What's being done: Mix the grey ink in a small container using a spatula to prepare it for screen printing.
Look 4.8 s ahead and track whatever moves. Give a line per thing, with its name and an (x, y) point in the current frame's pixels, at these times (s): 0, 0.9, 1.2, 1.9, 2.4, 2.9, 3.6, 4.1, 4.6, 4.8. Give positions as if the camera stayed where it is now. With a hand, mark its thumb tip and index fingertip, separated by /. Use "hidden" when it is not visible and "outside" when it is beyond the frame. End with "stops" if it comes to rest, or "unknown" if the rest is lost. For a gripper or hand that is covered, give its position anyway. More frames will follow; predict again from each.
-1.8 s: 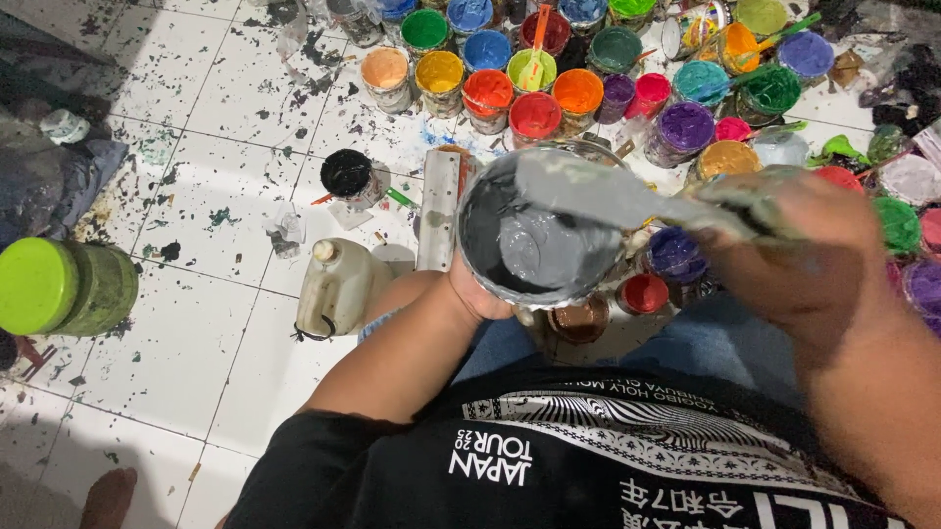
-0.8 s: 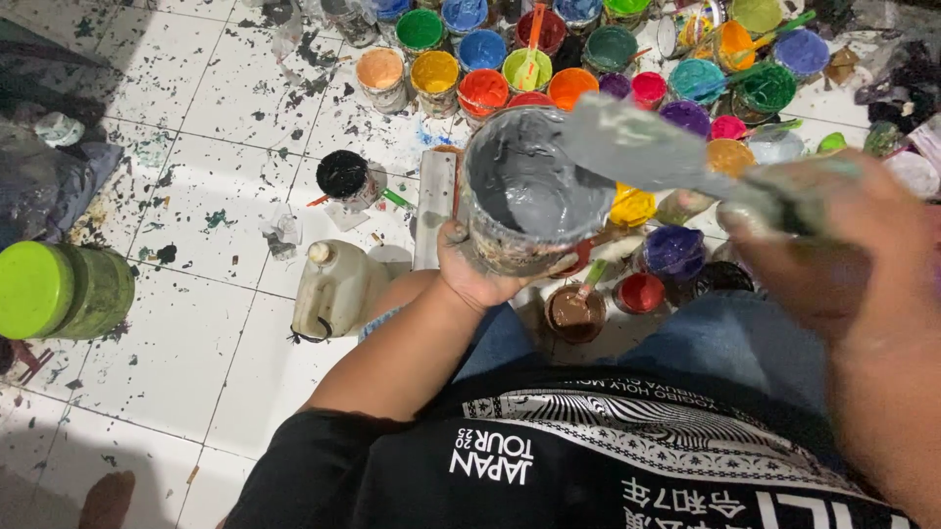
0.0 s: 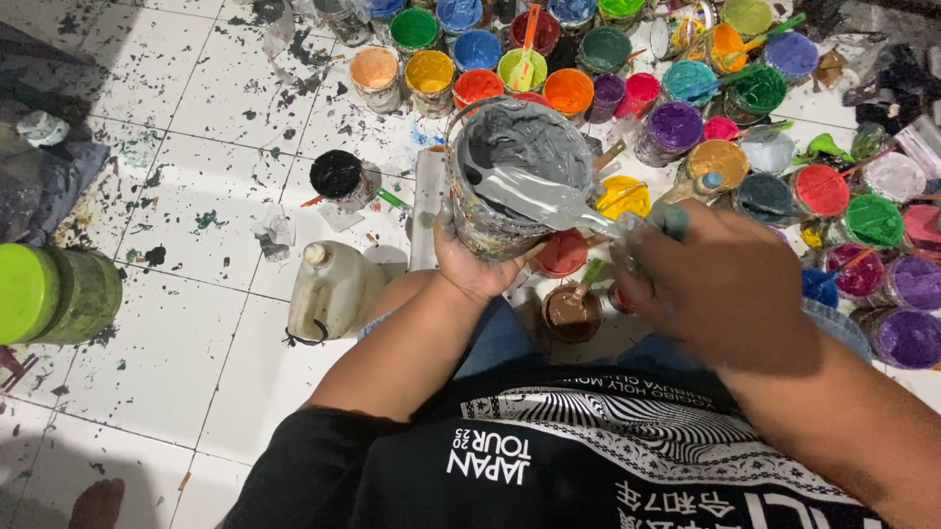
paint-stained container of grey ink: (518, 176) (514, 180) (508, 178) (483, 168) (503, 174) hidden hidden hidden hidden hidden
grey ink-coated spatula: (573, 212) (606, 170) (559, 202) (586, 210) (632, 174) (557, 208) (609, 213) (551, 199) (582, 215) (604, 215)
left hand: (430, 195)/(487, 174) (443, 206)/(501, 190) (428, 208)/(488, 188) (417, 202)/(476, 183) (432, 200)/(487, 183) unknown
right hand: (615, 255)/(641, 249) (664, 218)/(688, 185) (608, 246)/(599, 228) (639, 255)/(660, 266) (678, 247)/(706, 183) (595, 268)/(619, 256) (663, 256)/(676, 219) (582, 263)/(603, 226) (621, 268)/(640, 263) (653, 257)/(672, 266)

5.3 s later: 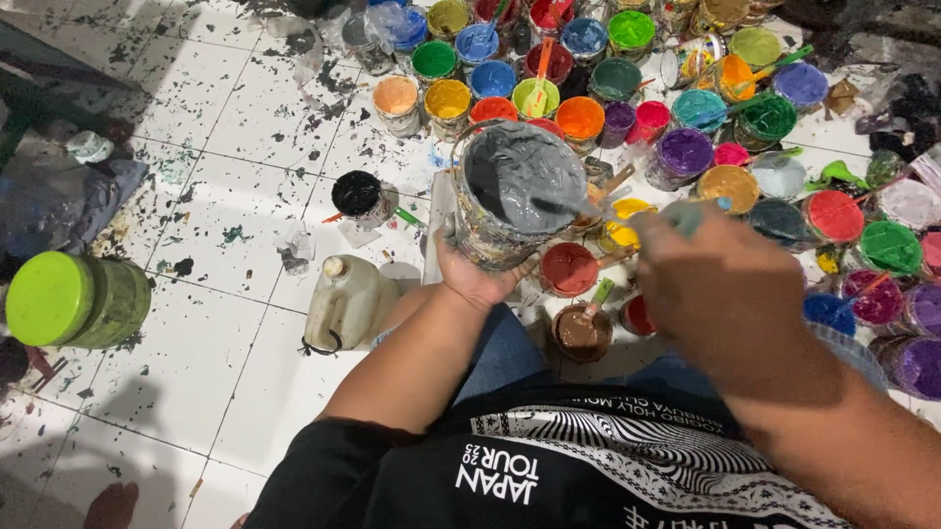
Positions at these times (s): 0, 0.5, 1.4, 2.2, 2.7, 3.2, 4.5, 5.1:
paint-stained container of grey ink: hidden hidden hidden hidden (526, 195) (492, 191) hidden hidden
grey ink-coated spatula: (591, 212) (591, 237) (639, 234) (595, 228) (592, 217) (590, 234) (613, 201) (573, 232)
right hand: (645, 252)/(650, 235) (629, 301)/(649, 287) (693, 252)/(692, 231) (688, 269)/(680, 239) (625, 267)/(624, 243) (641, 298)/(639, 275) (654, 231)/(647, 223) (619, 274)/(621, 249)

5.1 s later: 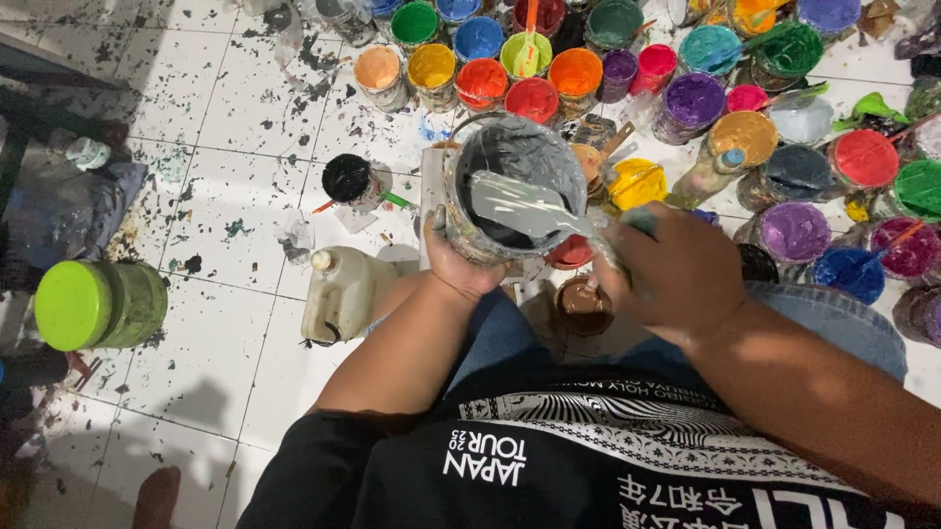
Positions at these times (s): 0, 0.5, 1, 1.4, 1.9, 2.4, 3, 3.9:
paint-stained container of grey ink: hidden hidden (487, 179) (502, 183) (511, 196) (518, 190) (528, 213) (526, 208)
grey ink-coated spatula: (551, 216) (577, 221) (614, 224) (688, 168) (598, 195) (684, 150) (598, 212) (585, 186)
right hand: (602, 259)/(604, 231) (631, 269)/(644, 246) (672, 269)/(686, 245) (744, 218)/(764, 175) (669, 215)/(693, 205) (777, 193)/(779, 166) (654, 210)/(660, 217) (703, 200)/(665, 156)

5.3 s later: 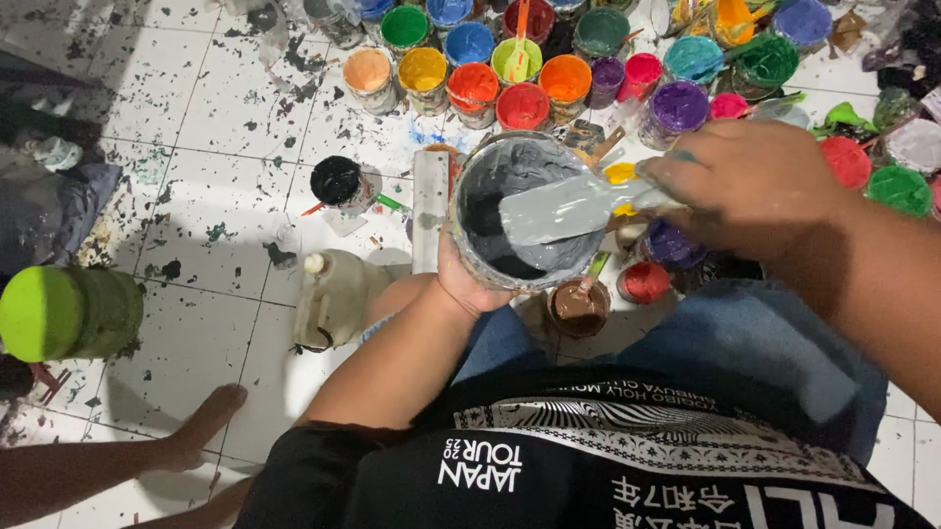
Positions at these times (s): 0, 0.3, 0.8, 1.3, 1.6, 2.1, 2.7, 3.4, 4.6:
paint-stained container of grey ink: (526, 210) (524, 202) (523, 205) (504, 205) (490, 193) (527, 216) (532, 208) (517, 204) (496, 196)
grey ink-coated spatula: (588, 203) (661, 179) (707, 130) (617, 194) (677, 201) (584, 206) (712, 178) (602, 173) (713, 57)
left hand: (419, 221)/(461, 209) (425, 218)/(467, 207) (432, 219)/(474, 209) (449, 205)/(496, 196) (484, 191)/(541, 182) (488, 190)/(545, 181) (490, 184)/(546, 178) (434, 217)/(476, 211) (432, 213)/(470, 215)
right hand: (662, 215)/(653, 162) (741, 208)/(730, 144) (758, 184)/(753, 147) (683, 208)/(691, 205) (727, 219)/(733, 198) (635, 217)/(640, 225) (788, 186)/(777, 178) (696, 202)/(670, 145) (697, 86)/(682, 82)

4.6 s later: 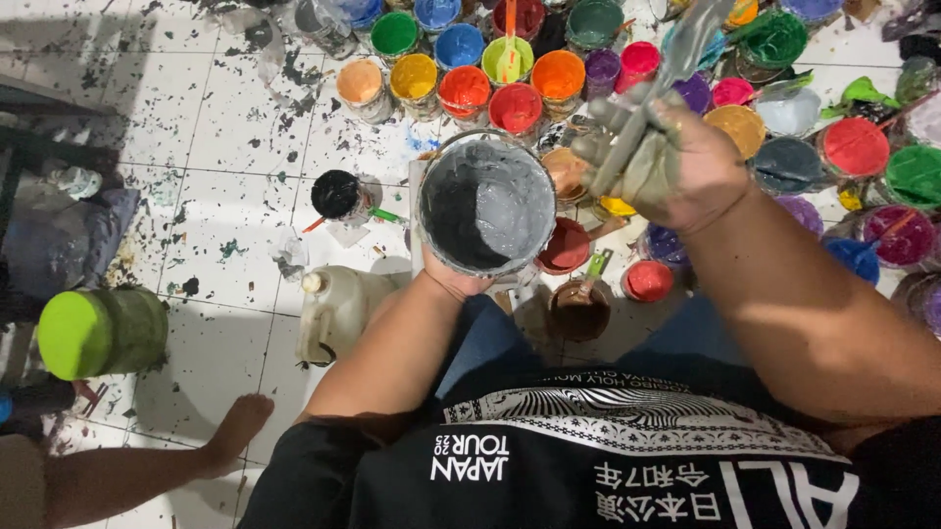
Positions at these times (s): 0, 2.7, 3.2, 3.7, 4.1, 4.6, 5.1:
grey ink-coated spatula: (669, 73) (522, 179) (705, 32) outside (604, 169) (638, 74) outside
aluminium squeegee with red blade: (416, 213) (439, 222) (526, 118) (591, 135) (493, 97) (520, 89) (536, 104)
left hand: (420, 228)/(461, 225) (412, 279)/(427, 264) (505, 199)/(508, 189) (550, 236)/(558, 203) (490, 204)/(493, 193) (495, 197)/(503, 171) (503, 215)/(514, 182)
right hand: (657, 103)/(638, 101) (541, 190)/(548, 207) (750, 58)/(773, 26) (807, 41)/(845, 13) (645, 192)/(663, 172) unknown

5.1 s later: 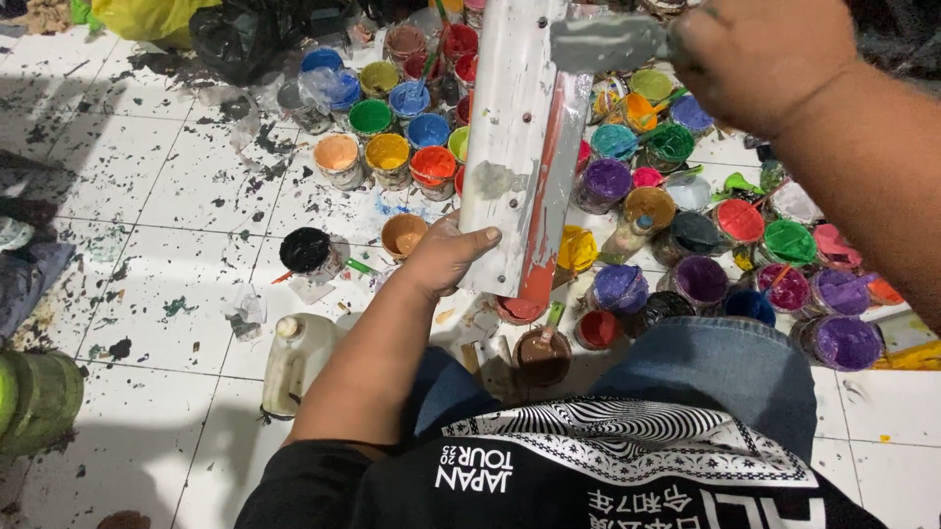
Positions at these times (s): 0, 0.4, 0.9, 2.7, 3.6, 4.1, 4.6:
grey ink-coated spatula: (625, 43) (588, 134) (558, 244) (658, 37) hidden hidden (586, 98)
aluminium squeegee with red blade: (522, 147) (507, 148) (474, 140) (521, 170) (509, 163) (511, 168) (500, 172)
left hand: (496, 233)/(500, 212) (489, 224)/(490, 210) (466, 221)/(463, 213) (493, 248)/(503, 239) (485, 243)/(487, 229) stops
right hand: (679, 59)/(703, 47) (634, 157)/(650, 136) (602, 257)/(608, 232) (688, 61)/(687, 58) unknown

